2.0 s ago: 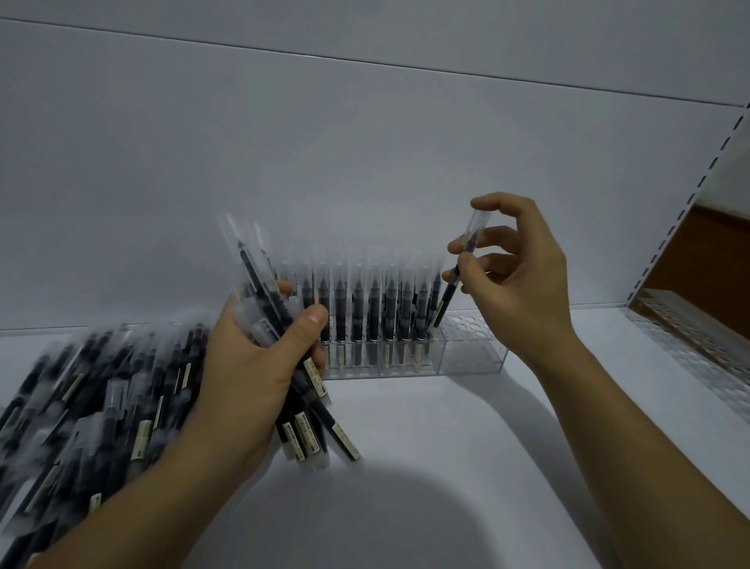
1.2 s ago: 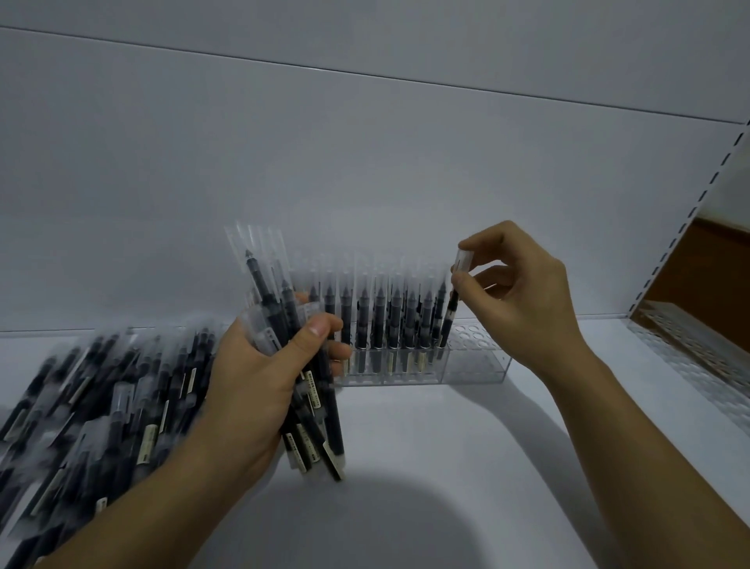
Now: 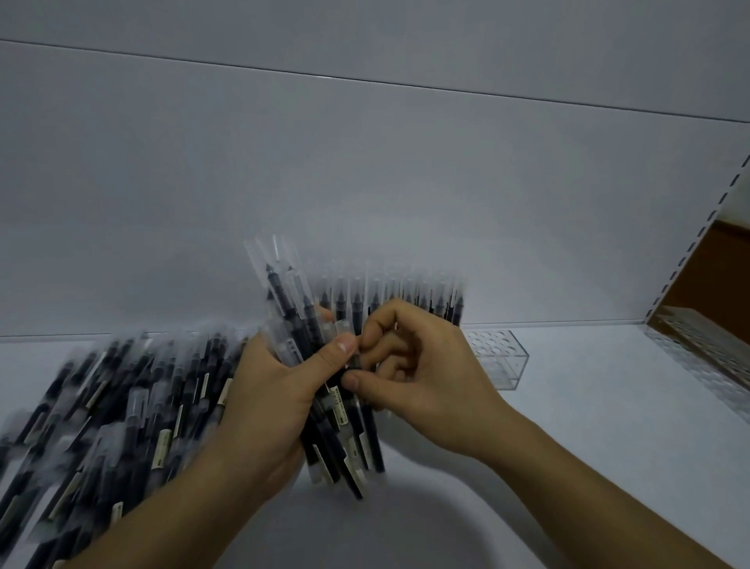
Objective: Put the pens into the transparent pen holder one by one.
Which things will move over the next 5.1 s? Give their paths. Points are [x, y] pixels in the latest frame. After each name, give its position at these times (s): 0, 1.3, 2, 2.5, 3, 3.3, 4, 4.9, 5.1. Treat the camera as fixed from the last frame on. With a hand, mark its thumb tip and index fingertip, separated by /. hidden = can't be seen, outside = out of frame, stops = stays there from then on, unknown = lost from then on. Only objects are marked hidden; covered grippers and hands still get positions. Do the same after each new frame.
bunch of black pens: [314, 378] [321, 359] [316, 364] [308, 362] [299, 366] [296, 369] [312, 360] stops
black pen with clear cap: [366, 411] [496, 282] [465, 311] [465, 317] hidden hidden hidden hidden hidden
black pen with clear cap: hidden hidden hidden hidden [345, 384] [354, 393] [481, 297] [473, 312] [469, 314]
left hand: [351, 342]/[344, 322] [365, 343]/[346, 325] [358, 335]/[348, 329] [345, 329]/[338, 320] [340, 328]/[339, 317] [340, 331]/[338, 318] [356, 340]/[347, 340] [357, 342]/[347, 355] [356, 342]/[342, 347]
right hand: [347, 377]/[370, 349] [507, 253]/[526, 217] [465, 284]/[464, 247] [466, 287]/[465, 256] [430, 285]/[449, 270] [338, 376]/[367, 337] [485, 258]/[503, 209] [479, 268]/[475, 246] [475, 272]/[471, 250]

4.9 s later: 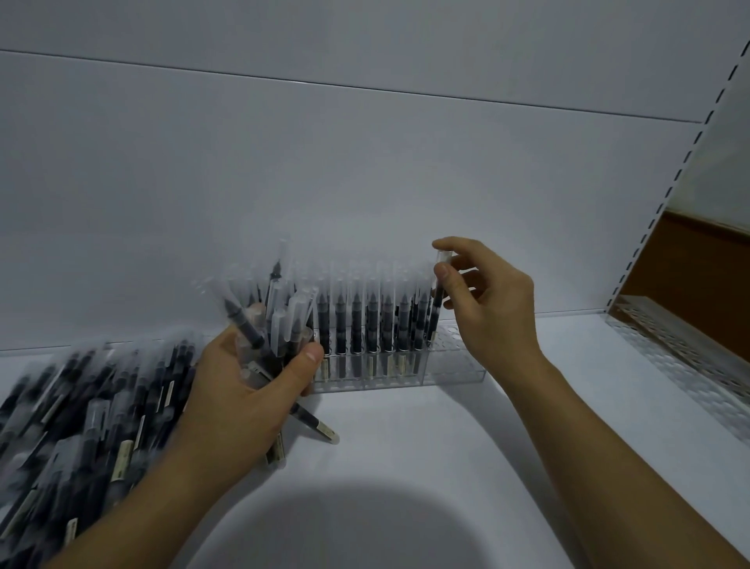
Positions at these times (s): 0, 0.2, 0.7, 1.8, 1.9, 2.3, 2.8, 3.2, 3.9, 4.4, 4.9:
bunch of black pens: [277, 358] [276, 359] [266, 361] [306, 349] [306, 348] [289, 350] [299, 374] [325, 375] [299, 383] [300, 386] [295, 391]
black pen with clear cap: hidden hidden hidden [349, 304] [365, 301] [412, 301] [431, 297] [461, 292] [443, 314] [440, 321] [436, 320]
left hand: [316, 342]/[309, 356] [315, 341]/[305, 348] [303, 332]/[298, 326] [346, 365]/[331, 320] [345, 365]/[325, 316] [332, 346]/[325, 347] [329, 354]/[322, 339] [355, 373]/[351, 366] [321, 348]/[319, 369] [331, 354]/[336, 354] [341, 356]/[328, 373]
right hand: [440, 265]/[436, 244] [437, 268]/[433, 247] [433, 277]/[430, 260] [344, 299]/[337, 280] [375, 277]/[370, 270] [423, 252]/[431, 242] [424, 258]/[451, 225] [457, 249]/[470, 207] [440, 268]/[446, 255] [429, 280]/[454, 272] [436, 266]/[448, 275]

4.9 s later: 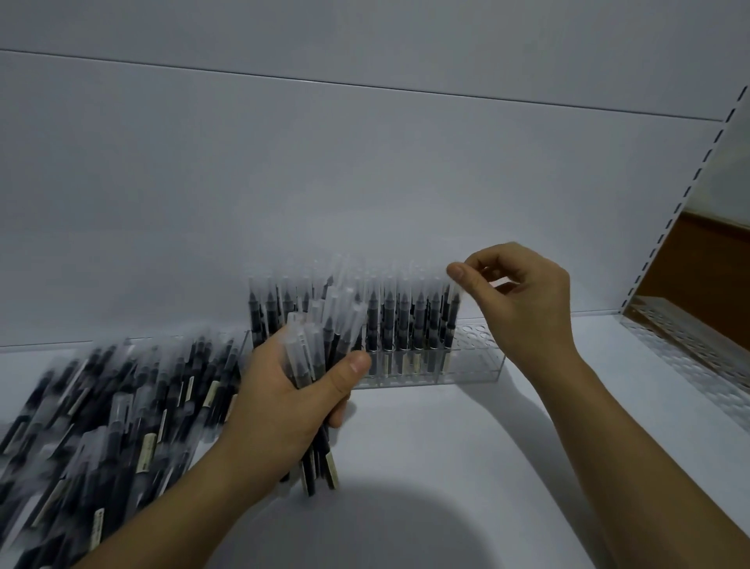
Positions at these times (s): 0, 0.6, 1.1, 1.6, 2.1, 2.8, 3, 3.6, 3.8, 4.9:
bunch of black pens: [316, 387] [337, 407] [331, 396] [320, 382] [318, 384] [318, 384] [318, 385] [313, 384] stops
black pen with clear cap: hidden [368, 323] [439, 282] [487, 277] [489, 276] [458, 302] [457, 306] hidden hidden hidden
black pen with clear cap: hidden hidden hidden hidden hidden [347, 367] [345, 367] [354, 363] [356, 364] [494, 284]
left hand: [361, 353]/[347, 370] [386, 394]/[388, 384] [369, 373]/[359, 385] [362, 358]/[363, 359] [348, 357]/[350, 343] [346, 361]/[356, 342] [346, 359]/[354, 344] [346, 357]/[348, 347] stops
right hand: [452, 265]/[465, 274] [394, 296]/[378, 293] [496, 225]/[487, 234] [516, 227]/[503, 203] [508, 249]/[514, 227] [460, 278]/[460, 257] [458, 279]/[458, 261] [471, 262]/[471, 244] [393, 314]/[378, 291] [510, 245]/[508, 238]

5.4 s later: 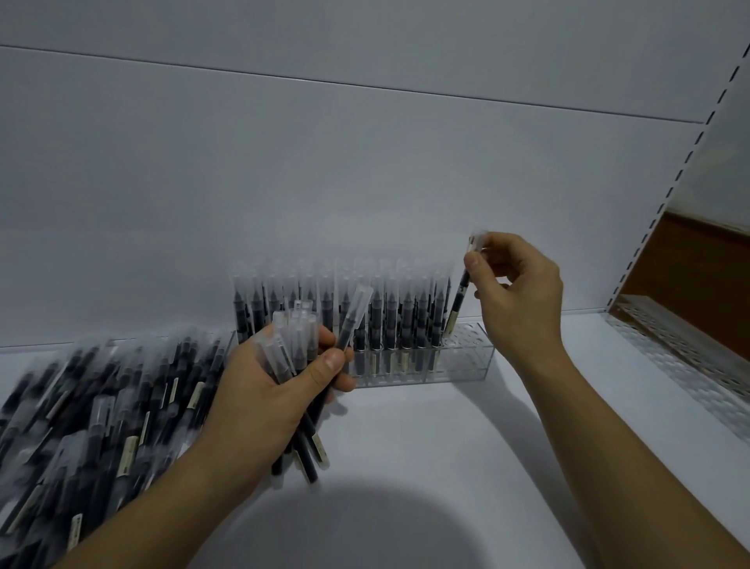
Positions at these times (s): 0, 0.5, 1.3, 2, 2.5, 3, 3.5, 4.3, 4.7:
black pen with clear cap: [462, 290] [448, 313] [446, 318] hidden hidden hidden hidden hidden hidden
black pen with clear cap: [337, 355] [339, 355] [338, 354] [355, 349] [422, 316] [470, 289] [460, 300] [453, 323] [451, 326]
left hand: [333, 356]/[335, 348] [333, 356]/[335, 348] [333, 355]/[336, 350] [337, 354]/[343, 360] [327, 348]/[337, 327] [329, 349]/[339, 350] stops
right hand: [472, 254]/[473, 243] [450, 281]/[457, 267] [462, 262]/[473, 236] [376, 312]/[376, 312] [431, 268]/[427, 264] [483, 246]/[475, 235] [472, 257]/[473, 245] [456, 297]/[462, 274] [458, 282]/[472, 265]

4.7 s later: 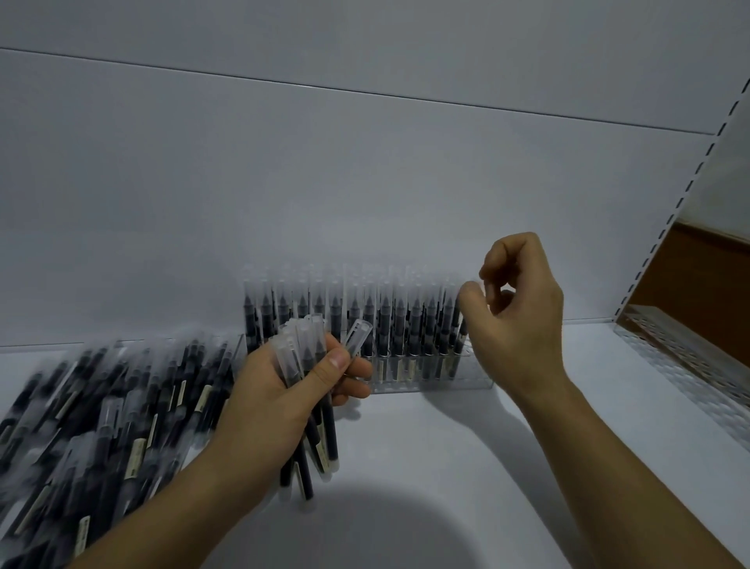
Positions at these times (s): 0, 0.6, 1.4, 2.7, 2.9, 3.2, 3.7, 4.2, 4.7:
bunch of black pens: [307, 399] [311, 402] [304, 394] [318, 405] [320, 406] [323, 408] [329, 411] [327, 411] [320, 407]
black pen with clear cap: [339, 368] [354, 369] [443, 329] [475, 311] [468, 319] [475, 311] [489, 295] [462, 323] hidden
black pen with clear cap: hidden hidden [345, 383] [361, 387] [362, 387] [362, 390] [368, 389] [362, 400] [359, 392]
left hand: [339, 352]/[347, 359] [346, 355]/[360, 354] [335, 353]/[349, 334] [356, 374]/[370, 354] [359, 378]/[371, 357] [360, 378]/[374, 360] [365, 384]/[388, 376] [365, 382]/[375, 388] [362, 365]/[375, 379]
right hand: [468, 290]/[482, 273] [374, 331]/[371, 332] [470, 264]/[458, 268] [488, 266]/[478, 254] [478, 276]/[471, 265] [490, 268]/[481, 260] [515, 252]/[506, 240] [467, 281]/[457, 271] [462, 271]/[451, 267]

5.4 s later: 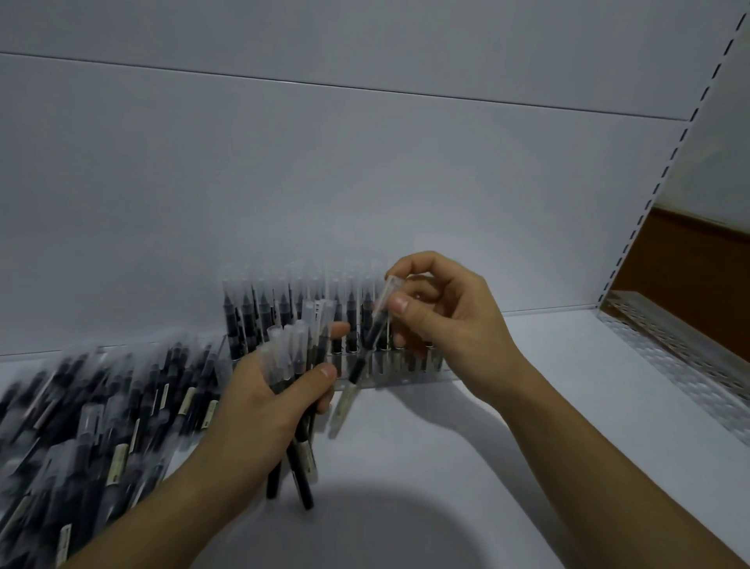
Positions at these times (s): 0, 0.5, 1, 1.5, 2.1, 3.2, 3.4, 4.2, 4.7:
black pen with clear cap: [363, 355] [484, 290] [476, 287] [456, 310] [454, 324] hidden hidden hidden hidden
black pen with clear cap: hidden hidden hidden hidden [327, 347] [408, 331] [428, 307] [476, 293] [459, 313]
left hand: [339, 360]/[348, 347] [327, 362]/[341, 350] [329, 361]/[348, 340] [320, 352]/[343, 339] [317, 346]/[332, 340] [330, 356]/[346, 340] [339, 366]/[341, 360] [328, 361]/[342, 345] [325, 363]/[340, 349]
right hand: [390, 299]/[394, 282] [505, 236]/[506, 225] [497, 244]/[501, 229] [463, 275]/[463, 258] [461, 272]/[473, 244] [429, 282]/[409, 254] [453, 271]/[441, 227] [492, 265]/[494, 227] [459, 289]/[458, 251]

